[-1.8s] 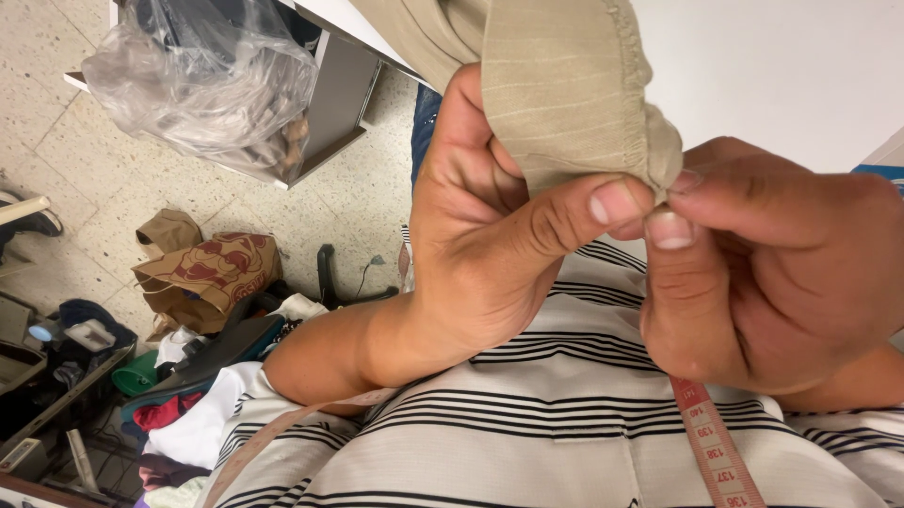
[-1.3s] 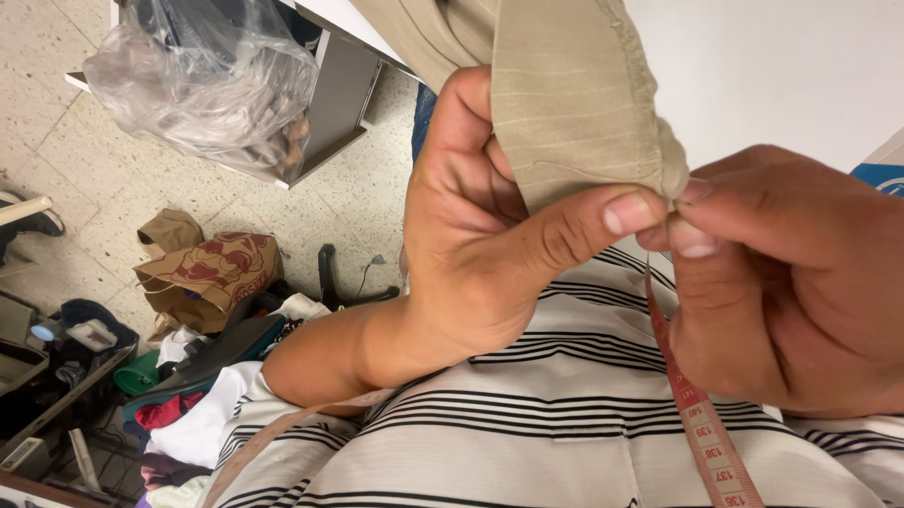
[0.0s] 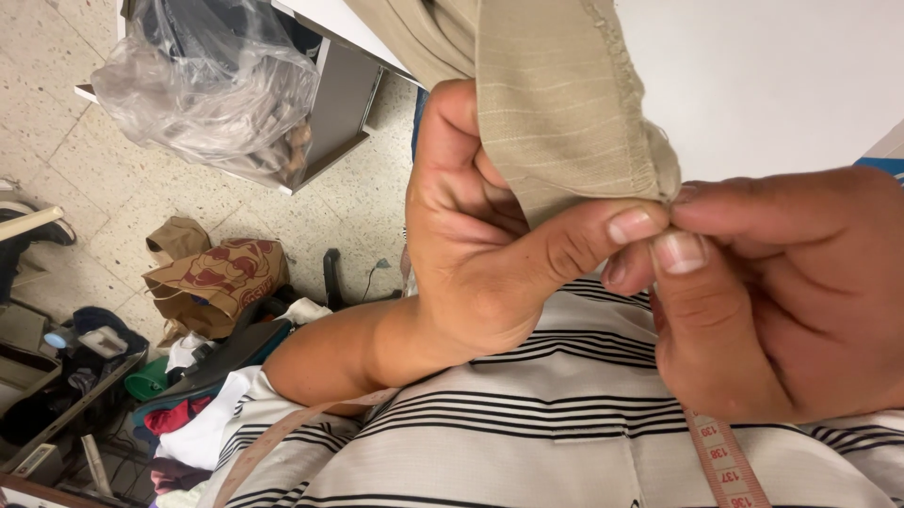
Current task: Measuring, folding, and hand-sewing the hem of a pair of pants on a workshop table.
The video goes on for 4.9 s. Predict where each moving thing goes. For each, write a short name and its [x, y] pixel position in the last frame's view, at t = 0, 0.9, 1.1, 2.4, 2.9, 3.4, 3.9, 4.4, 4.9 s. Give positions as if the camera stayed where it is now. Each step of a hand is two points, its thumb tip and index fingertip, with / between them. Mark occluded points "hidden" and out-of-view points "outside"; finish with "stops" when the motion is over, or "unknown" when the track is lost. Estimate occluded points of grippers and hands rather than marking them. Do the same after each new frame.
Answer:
khaki pants: [554, 92] [562, 101] [561, 102] [562, 100] [559, 94] [533, 84] [527, 88] [516, 90] [528, 99]
sewing needle with thread: [670, 214] [675, 234] [675, 234] [671, 230] [661, 212] [658, 171] [665, 183] [652, 185] [665, 200]
left hand: [643, 220]/[538, 149] [639, 239]/[554, 154] [638, 243]/[547, 157] [630, 241]/[568, 136] [636, 230]/[566, 132] [612, 182]/[569, 102] [625, 185]/[579, 143] [618, 190]/[539, 132] [621, 208]/[550, 136]
right hand: [675, 233]/[662, 195] [669, 234]/[632, 254] [656, 238]/[622, 284] [694, 233]/[668, 211] [676, 214]/[660, 224] [669, 179]/[670, 164] [666, 195]/[681, 170] [656, 203]/[652, 171] [658, 212]/[635, 224]

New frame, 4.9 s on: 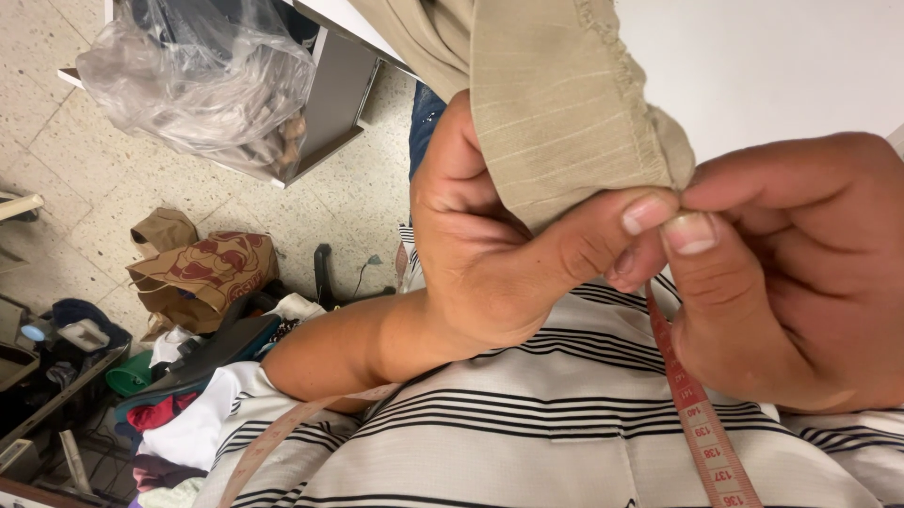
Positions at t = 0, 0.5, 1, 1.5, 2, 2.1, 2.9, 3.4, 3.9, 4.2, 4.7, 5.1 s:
khaki pants: [551, 96] [558, 97] [563, 96] [556, 92] [517, 73] [509, 71] [519, 67] [536, 66] [545, 72] [549, 77] [552, 94] [555, 99]
sewing needle with thread: [681, 203] [688, 205] [691, 207] [685, 192] [578, 144] [570, 155] [584, 152] [617, 140] [633, 156] [635, 152] [643, 176] [648, 185]
left hand: [652, 210]/[586, 134] [660, 205]/[601, 144] [660, 214]/[601, 131] [656, 207]/[588, 129] [561, 146]/[549, 80] [534, 133]/[546, 105] [551, 129]/[552, 74] [578, 123]/[553, 67] [603, 138]/[560, 99] [603, 144]/[562, 108] [601, 159]/[553, 137] [606, 168]/[553, 148]
right hand: [675, 215]/[649, 226] [685, 213]/[661, 207] [685, 221]/[668, 224] [700, 205]/[703, 178] [584, 145]/[590, 148] [574, 158]/[576, 157] [594, 155]/[593, 158] [618, 140]/[632, 129] [635, 151]/[647, 148] [631, 150]/[641, 148] [640, 169]/[653, 171] [647, 183]/[668, 175]

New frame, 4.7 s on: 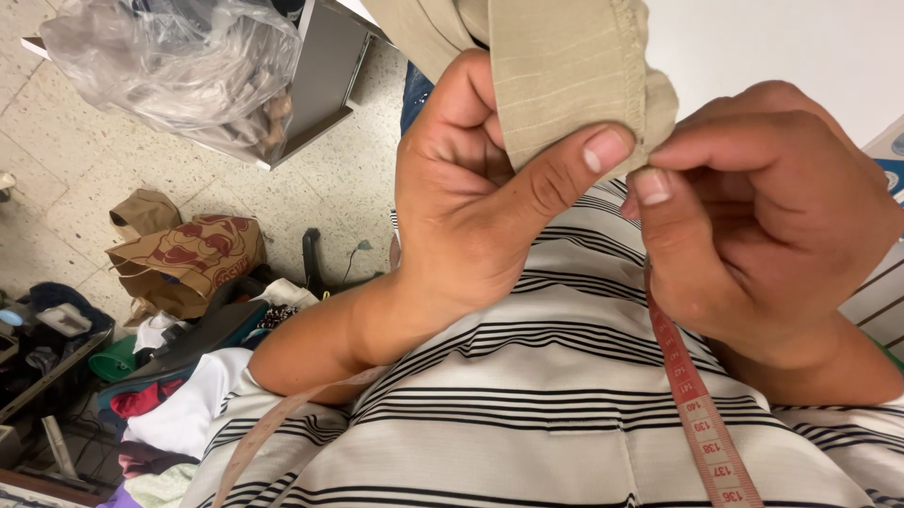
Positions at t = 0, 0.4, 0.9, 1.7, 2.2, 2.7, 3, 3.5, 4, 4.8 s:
khaki pants: [558, 68] [561, 73] [574, 75] [574, 78] [570, 77] [560, 69] [583, 73] [584, 69] [570, 78] [579, 80]
sewing needle with thread: [648, 162] [654, 172] [659, 179] [663, 179] [658, 174] [647, 157] [680, 155] [674, 152] [672, 166] [678, 174]
left hand: [610, 142]/[557, 118] [616, 152]/[558, 130] [635, 161]/[564, 139] [630, 167]/[562, 156] [620, 160]/[555, 156] [613, 139]/[560, 127] [639, 156]/[606, 109] [643, 149]/[614, 93] [645, 163]/[587, 113] [653, 170]/[579, 133]
right hand: [645, 155]/[659, 157] [653, 170]/[675, 161] [664, 173]/[686, 170] [664, 181]/[682, 172] [660, 171]/[679, 162] [637, 156]/[676, 150] [677, 156]/[709, 140] [670, 149]/[727, 123] [667, 170]/[689, 149] [650, 174]/[665, 168]

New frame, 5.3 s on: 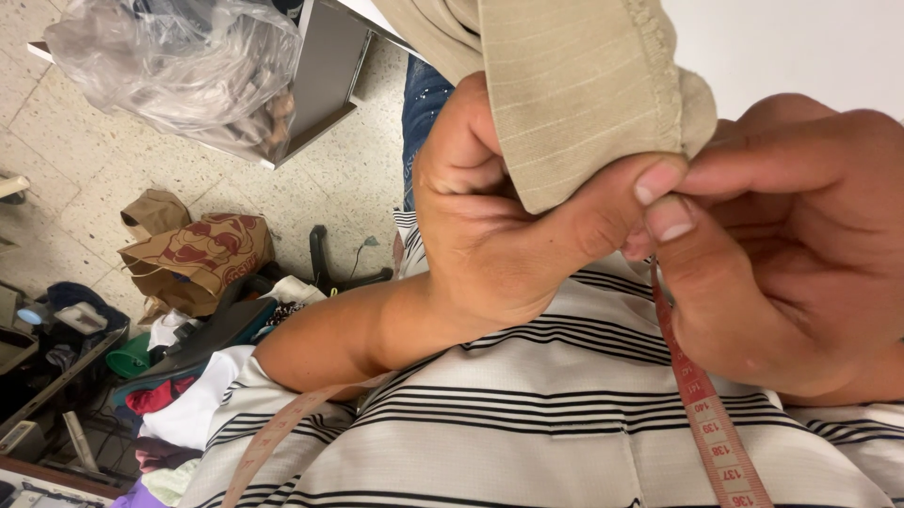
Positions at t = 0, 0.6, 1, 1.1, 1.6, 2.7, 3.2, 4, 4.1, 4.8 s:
khaki pants: [568, 85] [586, 83] [593, 84] [589, 88] [592, 91] [589, 96] [590, 98] [589, 106] stops
sewing needle with thread: [675, 193] [691, 197] [694, 200] [692, 205] [694, 209] [697, 218] [697, 222] [697, 229] stops
left hand: [659, 188]/[576, 148] [666, 194]/[583, 153] [669, 194]/[583, 153] [667, 198]/[581, 159] [667, 205]/[588, 167] [660, 213]/[580, 168] [673, 218]/[589, 181] [665, 225]/[588, 186] [663, 225]/[587, 188] [661, 231]/[587, 186]
right hand: [660, 206]/[654, 179] [675, 205]/[659, 184] [677, 202]/[666, 189] [682, 211]/[666, 192] [685, 210]/[676, 186] [682, 213]/[660, 195] [685, 224]/[657, 208] [677, 227]/[646, 212] [674, 227]/[638, 217] [669, 221]/[645, 236]

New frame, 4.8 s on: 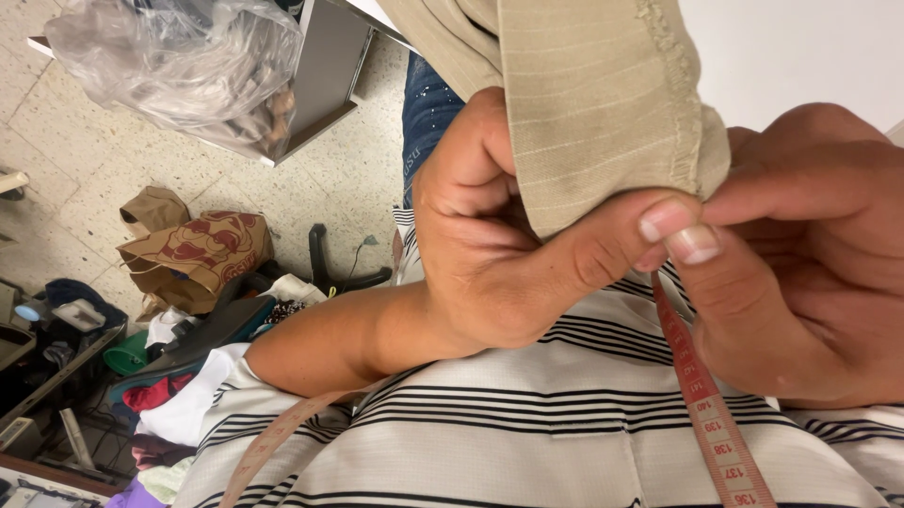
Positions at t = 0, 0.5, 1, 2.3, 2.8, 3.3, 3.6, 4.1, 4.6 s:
khaki pants: [593, 96] [529, 56] outside [430, 27] [448, 48] outside outside outside outside
sewing needle with thread: [701, 222] [609, 130] [639, 55] hidden hidden hidden hidden hidden hidden
left hand: [663, 220]/[588, 175] [589, 138]/[557, 65] [602, 113]/[593, 70] [543, 207]/[551, 135] [539, 173]/[488, 184] [539, 136]/[538, 119] [522, 57]/[563, 11] [532, 70]/outside [514, 84]/outside
right hand: [670, 213]/[645, 229] [605, 131]/[624, 130] [637, 108]/[650, 42] unknown

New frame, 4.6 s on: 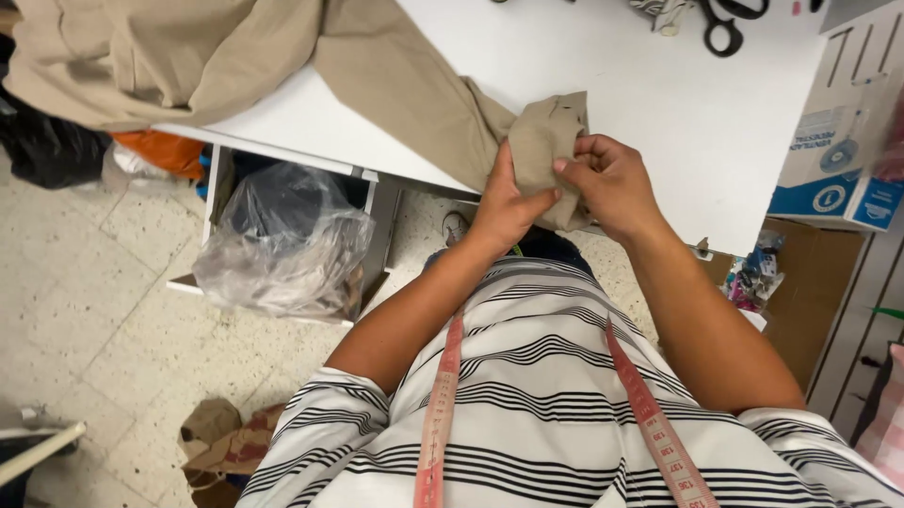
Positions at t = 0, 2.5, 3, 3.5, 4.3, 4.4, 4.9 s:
khaki pants: [388, 85] [519, 142] [517, 142] [520, 131] [573, 132] [574, 134] [578, 138]
sewing needle with thread: hidden hidden hidden [705, 187] [639, 173] stops
left hand: [555, 190]/[524, 133] [613, 197]/[598, 170] [621, 208]/[615, 179] [606, 166]/[603, 150] [630, 167]/[622, 152] stops

